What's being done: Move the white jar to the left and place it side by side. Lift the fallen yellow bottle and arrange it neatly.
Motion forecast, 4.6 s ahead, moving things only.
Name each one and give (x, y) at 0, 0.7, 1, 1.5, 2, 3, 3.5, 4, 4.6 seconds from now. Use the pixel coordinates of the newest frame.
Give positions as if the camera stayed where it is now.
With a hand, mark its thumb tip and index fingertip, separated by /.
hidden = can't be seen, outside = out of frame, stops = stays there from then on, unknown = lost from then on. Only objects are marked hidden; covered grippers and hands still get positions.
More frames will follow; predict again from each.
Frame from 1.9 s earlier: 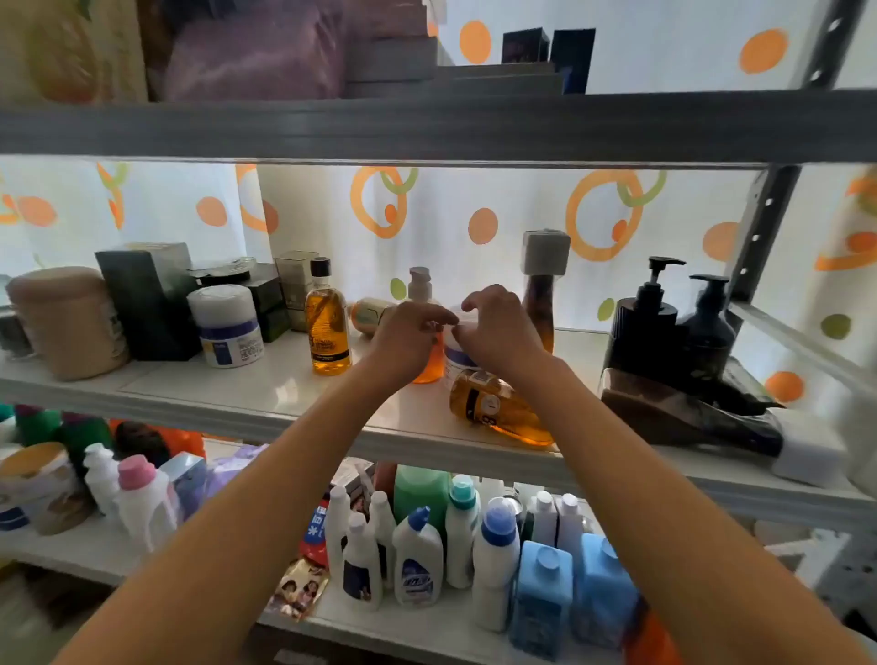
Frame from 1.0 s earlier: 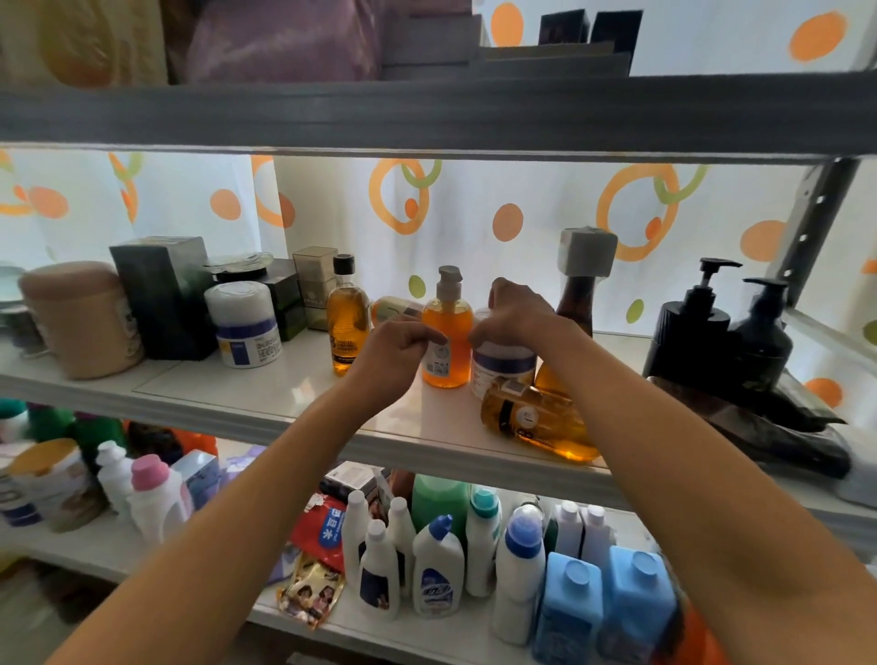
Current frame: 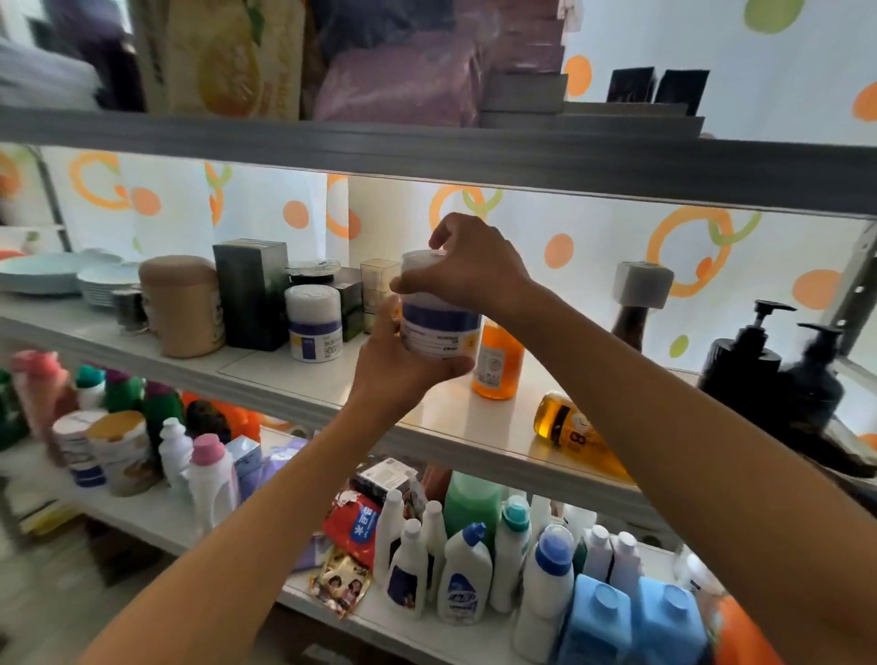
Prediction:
white jar with blue label: (440, 313) (353, 338) (335, 352) (340, 349) (349, 336) stops
yellow bottle with black cap: (578, 433) (578, 433) (578, 433) (578, 433) (578, 433) (578, 433) (578, 433) (610, 439) (549, 417)
left hand: (474, 356)/(414, 296) (364, 370)/(335, 334) (356, 387)/(324, 358) (346, 374)/(324, 361) (351, 358)/(344, 355) (507, 340)/(516, 339) (603, 404)/(612, 405) (578, 457)/(591, 386) (515, 435)/(526, 381)
right hand: (391, 275)/(427, 244) (322, 323)/(363, 291) (309, 347)/(350, 304) (327, 321)/(349, 313) (357, 332)/(355, 306) (543, 326)/(547, 296) (640, 397)/(662, 352) (607, 467)/(621, 415) (554, 449)/(560, 390)

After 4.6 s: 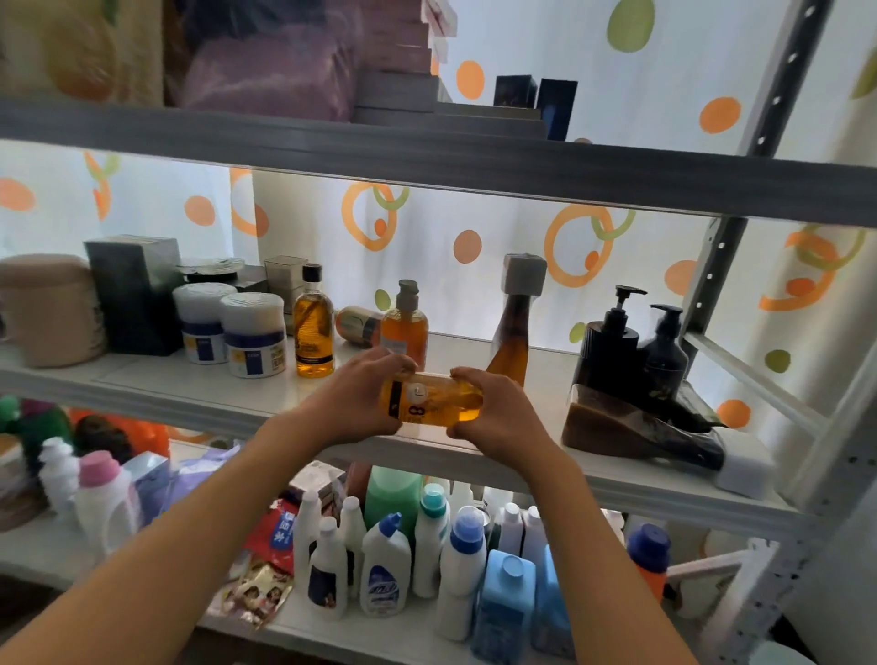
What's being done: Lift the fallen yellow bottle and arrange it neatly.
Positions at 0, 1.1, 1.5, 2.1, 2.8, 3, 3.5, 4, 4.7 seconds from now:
yellow bottle with black cap: (437, 400) (332, 370) (340, 370) (343, 379) stops
orange pump bottle with dark label: (359, 326) (359, 326) (359, 326) (359, 326) (359, 326) (359, 326) hidden hidden (432, 337)
left hand: (405, 420)/(416, 367) (355, 379)/(311, 365) (364, 387)/(317, 364) (353, 349)/(335, 333) (370, 336)/(375, 318) (385, 310)/(378, 283) (426, 289)/(422, 282) (408, 287)/(421, 285) (407, 283)/(421, 285)
right hand: (439, 429)/(446, 374) (348, 371)/(341, 367) (350, 362)/(349, 362) (367, 351)/(360, 357) (441, 341)/(426, 346) (450, 326)/(443, 323) (433, 307)/(427, 312) (401, 312)/(402, 315) (420, 334)/(422, 341)

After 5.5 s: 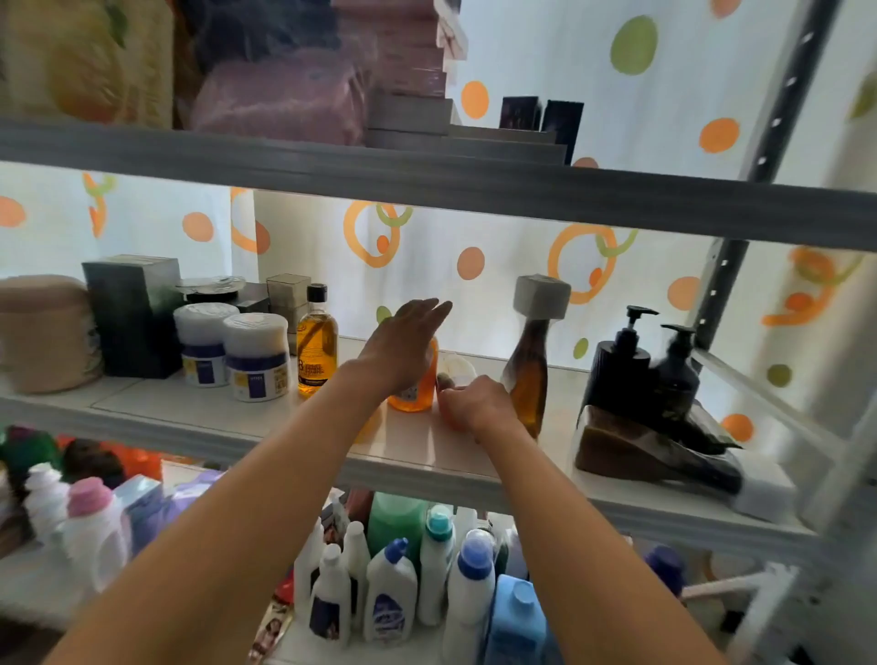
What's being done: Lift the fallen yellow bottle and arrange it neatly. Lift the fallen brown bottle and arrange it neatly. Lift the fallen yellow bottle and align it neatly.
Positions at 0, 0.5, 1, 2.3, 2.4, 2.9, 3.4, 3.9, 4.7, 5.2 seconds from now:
brown bottle with white foam cap: (674, 459) (674, 459) (674, 459) (650, 448) (648, 433) (586, 368) (594, 360) (571, 422) (571, 435) (571, 435)
left hand: (425, 337)/(446, 294) (439, 375)/(458, 342) (542, 370)/(553, 362) (621, 465)/(613, 425) (624, 463)/(610, 419) (593, 395)/(562, 399) (621, 330)/(570, 361) (570, 396)/(546, 412) (530, 381)/(529, 382) (350, 349)/(360, 347)
right hand: (441, 373)/(460, 398) (444, 385)/(459, 411) (573, 404)/(570, 391) (656, 482)/(649, 451) (656, 457)/(643, 430) (619, 362)/(602, 337) (614, 354)/(609, 350) (559, 433)/(574, 421) (545, 375)/(543, 369) (381, 369)/(375, 372)

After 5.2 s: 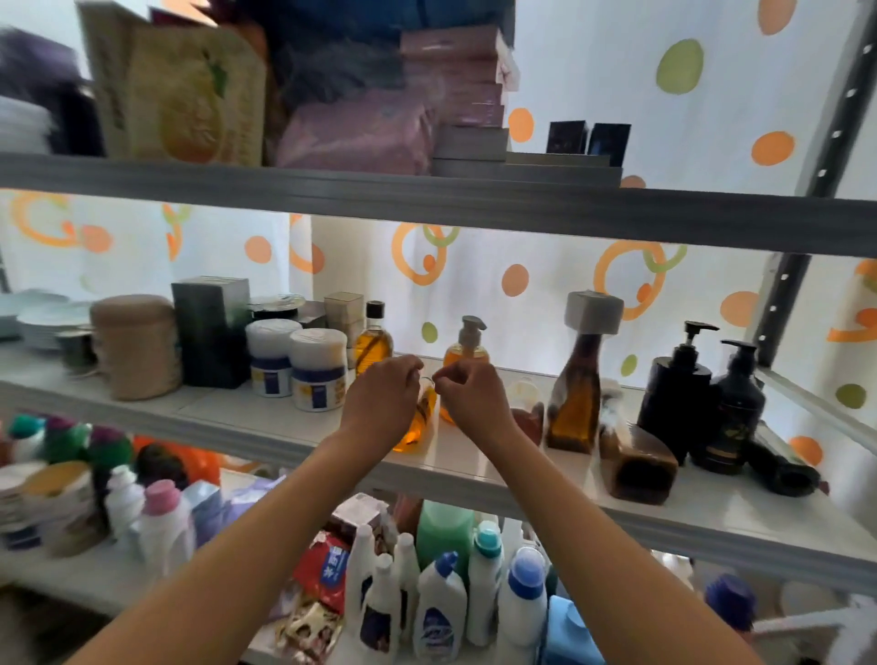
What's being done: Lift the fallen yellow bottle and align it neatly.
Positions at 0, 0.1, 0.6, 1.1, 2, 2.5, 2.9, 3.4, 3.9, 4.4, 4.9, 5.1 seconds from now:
yellow bottle with black cap: (418, 415) (418, 415) (418, 415) (418, 408) (420, 359) (418, 348) (416, 354) (411, 386) (414, 366) stops
left hand: (415, 362)/(422, 361) (399, 366)/(405, 364) (405, 392)/(397, 375) (437, 408)/(402, 411) (419, 402)/(411, 376) (434, 398)/(420, 376) (432, 405)/(395, 366) (424, 432)/(394, 397) (424, 403)/(400, 388) (401, 397)/(397, 386) (320, 397)/(313, 363) (332, 382)/(336, 369)
right hand: (441, 382)/(435, 384) (427, 386)/(419, 388) (433, 388)/(423, 387) (437, 408)/(427, 408) (408, 371)/(416, 365) (433, 347)/(424, 345) (410, 365)/(418, 354) (401, 405)/(411, 389) (423, 392)/(424, 387) stops

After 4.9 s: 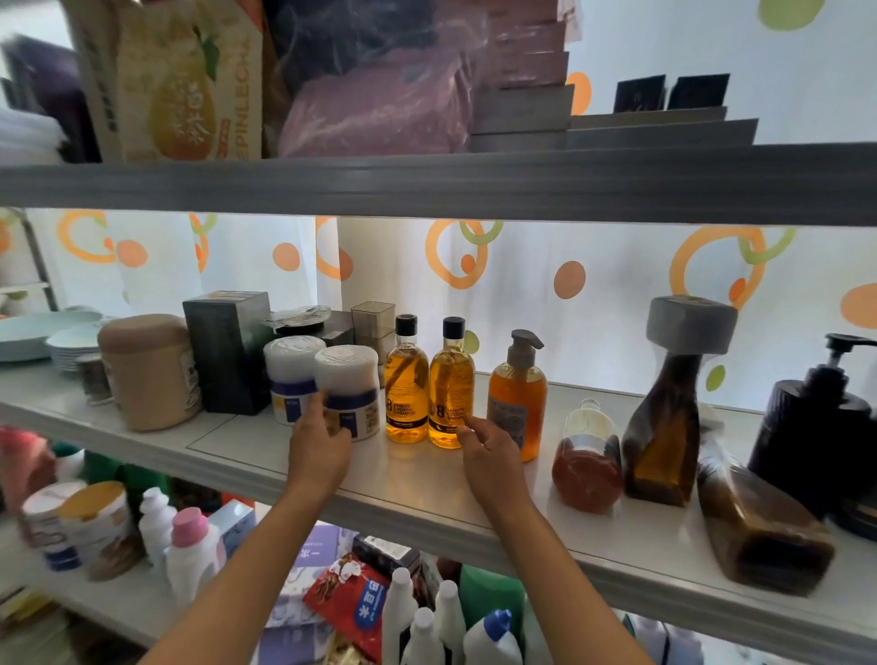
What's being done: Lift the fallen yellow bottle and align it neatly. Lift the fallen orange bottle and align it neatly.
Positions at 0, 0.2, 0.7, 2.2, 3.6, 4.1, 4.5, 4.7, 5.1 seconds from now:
orange pump bottle with dark label: (588, 459) (588, 459) (588, 459) (589, 455) (602, 429) (596, 427) (592, 428) (593, 428) (585, 409)
left hand: (344, 430)/(335, 390) (357, 413)/(362, 396) (449, 414)/(459, 396) (606, 450)/(573, 462) (617, 486)/(581, 419) (607, 465)/(572, 431) (589, 475)/(565, 459) (589, 473)/(571, 451) (566, 465)/(568, 428)
right hand: (465, 422)/(461, 411) (464, 424)/(459, 413) (518, 413)/(498, 408) (623, 447)/(607, 451) (588, 452)/(610, 426) (578, 448)/(623, 415) (592, 451)/(627, 424) (593, 453)/(624, 446) (587, 433)/(591, 440)

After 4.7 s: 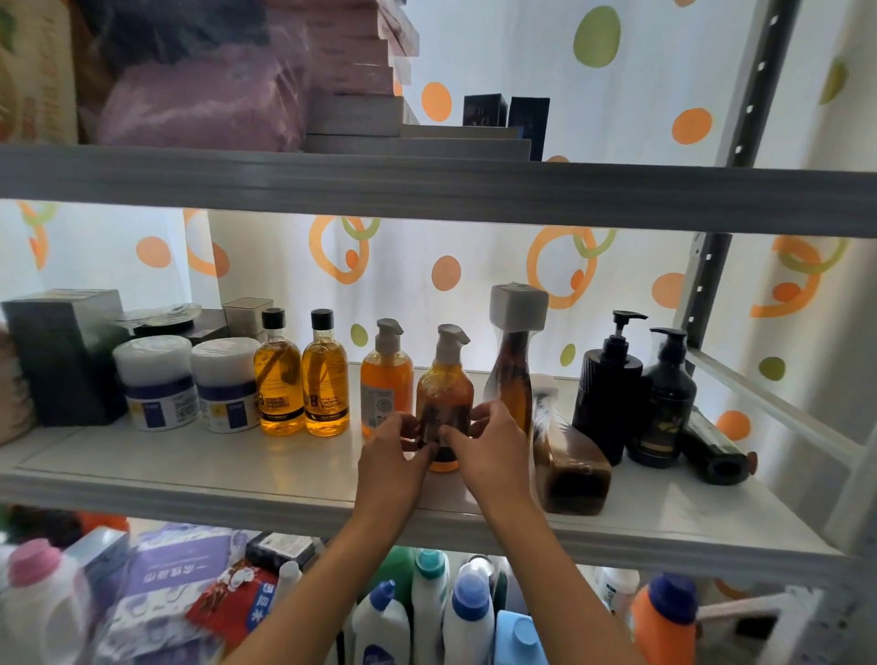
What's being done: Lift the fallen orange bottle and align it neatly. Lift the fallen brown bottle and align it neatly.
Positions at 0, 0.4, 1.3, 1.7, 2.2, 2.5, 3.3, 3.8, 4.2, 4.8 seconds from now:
brown bottle with white foam cap: (566, 457) (566, 457) (566, 457) (566, 457) (575, 459) (574, 457) (586, 430) (590, 390) (610, 386) (578, 392)
left hand: (441, 441)/(426, 424) (424, 437)/(428, 405) (429, 432)/(436, 415) (516, 412)/(522, 398) (569, 431)/(548, 428) (573, 433)/(546, 441) (577, 446)/(581, 455) (582, 451)/(566, 406) (602, 477)/(569, 405) (589, 498)/(560, 439)
right hand: (443, 423)/(467, 414) (442, 407)/(445, 413) (452, 399)/(445, 401) (585, 386)/(578, 382) (589, 434)/(595, 442) (579, 435)/(581, 457) (588, 442)/(580, 453) (590, 442)/(592, 420) (572, 448)/(599, 414) (586, 450)/(594, 420)

